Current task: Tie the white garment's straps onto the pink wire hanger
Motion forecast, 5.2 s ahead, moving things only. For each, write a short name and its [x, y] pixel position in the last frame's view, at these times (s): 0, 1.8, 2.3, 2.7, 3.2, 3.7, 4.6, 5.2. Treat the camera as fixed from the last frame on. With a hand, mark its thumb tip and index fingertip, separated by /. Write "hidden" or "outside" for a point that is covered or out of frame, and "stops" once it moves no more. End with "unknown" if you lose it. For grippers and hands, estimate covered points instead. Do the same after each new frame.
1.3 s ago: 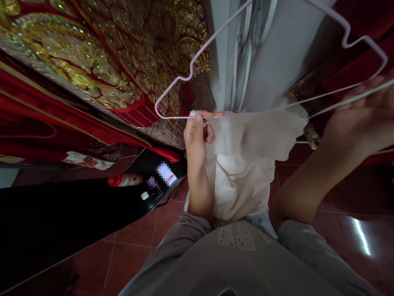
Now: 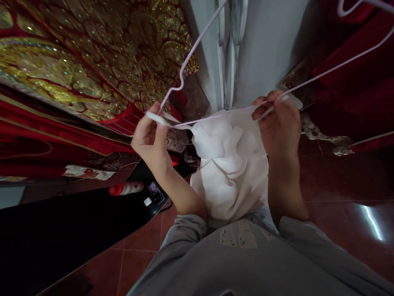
pink wire hanger: [271, 99] [246, 109] [242, 111] [244, 111] [245, 110] [247, 110] [239, 113] [239, 112]
white strappy garment: [229, 160] [237, 153] [236, 154] [230, 157] [217, 163] [217, 162] [232, 155] [230, 155]
left hand: [162, 118]/[158, 110] [166, 112]/[177, 119] [172, 113]/[177, 118] [174, 115]/[183, 122] [207, 130]/[210, 133] [138, 104]/[141, 98] [172, 108]/[186, 113] [171, 110]/[184, 114]

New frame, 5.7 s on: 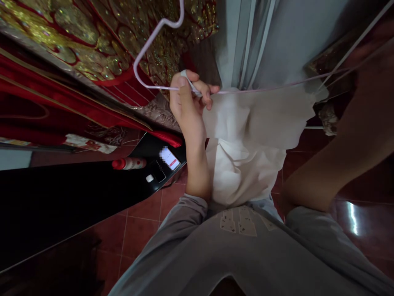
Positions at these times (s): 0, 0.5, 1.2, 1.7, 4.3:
pink wire hanger: [271, 88] [277, 87] [289, 87] [299, 85] [283, 85]
white strappy garment: [249, 141] [245, 140] [242, 146] [242, 145] [245, 144]
left hand: [179, 74]/[195, 81] [180, 77]/[198, 83] [160, 98]/[153, 80] [189, 53]/[181, 47] [190, 91]/[199, 96]

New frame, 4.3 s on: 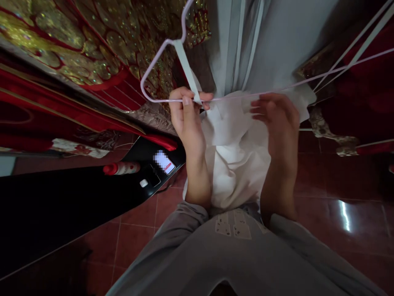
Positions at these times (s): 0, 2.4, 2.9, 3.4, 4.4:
pink wire hanger: [271, 91] [260, 96] [254, 96] [276, 92] [278, 90]
white strappy garment: [237, 148] [229, 134] [225, 134] [229, 130] [235, 150]
right hand: [275, 98]/[270, 95] [286, 92]/[282, 100] [286, 94]/[283, 102] [286, 89]/[278, 102] [280, 92]/[273, 99]

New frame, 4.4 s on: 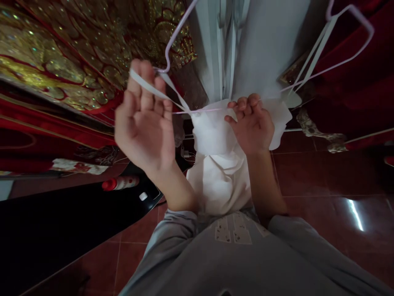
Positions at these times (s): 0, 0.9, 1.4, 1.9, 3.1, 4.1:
pink wire hanger: [255, 100] [236, 106] [238, 105] [236, 103] [249, 101] [249, 103]
white strappy garment: [223, 156] [230, 155] [233, 156] [234, 154] [222, 160] [221, 159]
left hand: [117, 89]/[136, 69] [168, 104]/[187, 111] [184, 104]/[193, 110] [180, 103]/[191, 110] [162, 120]/[157, 108] [152, 96]/[157, 92]
right hand: [257, 102]/[252, 108] [283, 112]/[291, 109] [298, 92]/[293, 99] [357, 26]/[347, 20] [272, 91]/[267, 97] [268, 92]/[263, 97]

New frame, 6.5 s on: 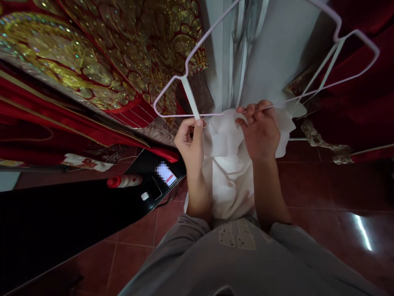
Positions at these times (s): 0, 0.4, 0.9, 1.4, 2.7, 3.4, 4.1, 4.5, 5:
pink wire hanger: [262, 109] [266, 110] [269, 111] [258, 112] [252, 112] [272, 106] [269, 108] [269, 108] [263, 105]
white strappy garment: [229, 160] [231, 159] [230, 160] [229, 163] [239, 159] [234, 160] [227, 160] [228, 159] [235, 158]
left hand: [201, 119]/[205, 126] [116, 108]/[151, 91] [96, 110]/[138, 79] [199, 111]/[207, 110] [198, 112]/[207, 121] [163, 124]/[162, 114] [172, 85]/[161, 79] [170, 91]/[170, 97] [186, 105]/[188, 110]
right hand: [259, 112]/[259, 115] [260, 114]/[259, 117] [259, 116]/[260, 116] [254, 117]/[256, 116] [352, 99]/[371, 82] [290, 101]/[285, 107] [281, 103]/[275, 111] [282, 103]/[273, 109] [325, 112]/[322, 102]

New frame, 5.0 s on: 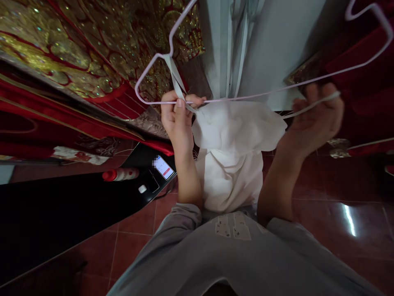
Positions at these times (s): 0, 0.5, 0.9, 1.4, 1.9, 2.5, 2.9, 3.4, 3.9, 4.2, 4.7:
pink wire hanger: [262, 94] [250, 99] [249, 98] [263, 104] [265, 102] [262, 100] [265, 94] [266, 94] [264, 93] [270, 93] [277, 94]
white strappy garment: [231, 152] [234, 153] [234, 152] [225, 154] [223, 154] [226, 154] [234, 152] [236, 151] [234, 150] [231, 154] [228, 155]
left hand: [177, 93]/[180, 100] [170, 96]/[173, 101] [177, 94]/[179, 102] [187, 104]/[188, 102] [143, 101]/[171, 102] [176, 102]/[184, 107] [182, 100]/[189, 110] [182, 101]/[188, 112] [180, 99]/[188, 112] [183, 101]/[190, 112] [157, 116]/[151, 108]
right hand: [327, 103]/[324, 92] [361, 39]/[382, 21] [327, 82]/[327, 74] [282, 113]/[278, 105] [270, 105]/[270, 105] [265, 105]/[267, 99] [300, 102]/[303, 96] [304, 82]/[319, 74] unknown

